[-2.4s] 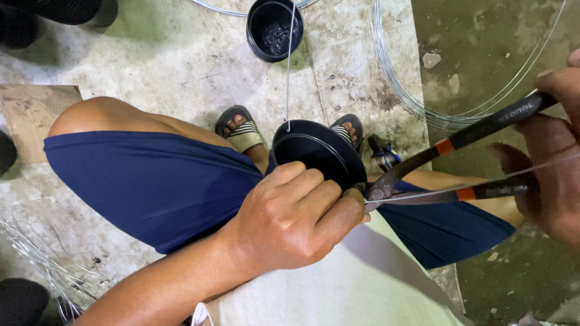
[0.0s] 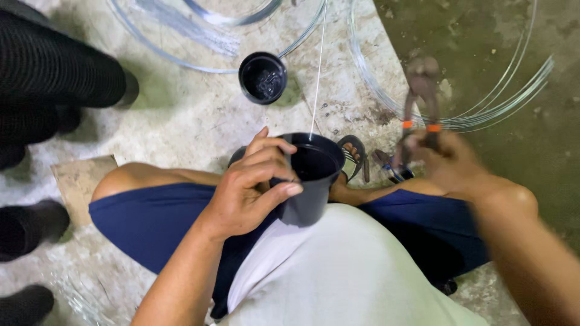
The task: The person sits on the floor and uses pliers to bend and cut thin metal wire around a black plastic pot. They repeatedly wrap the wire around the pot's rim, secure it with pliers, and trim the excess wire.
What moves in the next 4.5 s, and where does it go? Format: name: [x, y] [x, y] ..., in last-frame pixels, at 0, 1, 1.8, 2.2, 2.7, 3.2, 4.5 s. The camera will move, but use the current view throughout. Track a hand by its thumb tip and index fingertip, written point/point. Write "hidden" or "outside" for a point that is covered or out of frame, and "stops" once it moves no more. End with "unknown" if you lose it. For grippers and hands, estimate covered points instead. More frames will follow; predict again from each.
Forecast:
black plastic pot: [308, 177] [316, 174] [290, 168] [286, 165] [289, 165] stops
pincer pliers with black and orange handles: [421, 118] [367, 139] [432, 165] [419, 166] [406, 168] [411, 171] [406, 177]
thin metal wire hanger: [320, 63] [426, 71] [400, 176] [397, 181] [405, 184] [414, 189] [414, 197]
left hand: [301, 193]/[295, 186] [327, 185]/[323, 153] [314, 211]/[289, 207] [311, 213]/[288, 211] [316, 215]/[291, 214] [319, 218]/[292, 215] [321, 223]/[293, 217]
right hand: [410, 146]/[400, 146] [339, 171]/[364, 179] [495, 144]/[490, 112] [487, 147]/[477, 111] [481, 141]/[465, 100] [487, 137]/[475, 113] [461, 142]/[469, 135]

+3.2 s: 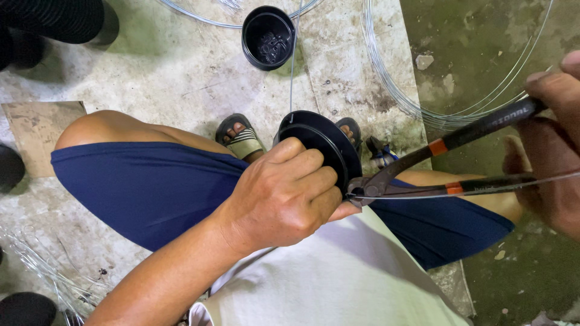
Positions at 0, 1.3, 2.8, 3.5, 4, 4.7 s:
black plastic pot: [321, 149] [323, 150] [316, 145] [277, 131] [328, 87] [381, 95]
pincer pliers with black and orange handles: [442, 168] [440, 174] [460, 97] [375, 110] [378, 135] [378, 135]
thin metal wire hanger: [471, 192] [469, 201] [475, 88] outside outside outside
left hand: [348, 210]/[319, 204] [349, 216]/[319, 206] [338, 180]/[330, 169] [332, 170]/[322, 171] [361, 110]/[356, 111] [349, 55]/[335, 10]
right hand: [526, 140]/[523, 113] [502, 142]/[516, 136] [502, 109]/[515, 84] [390, 131]/[392, 127] [512, 30]/outside [498, 69]/[495, 58]

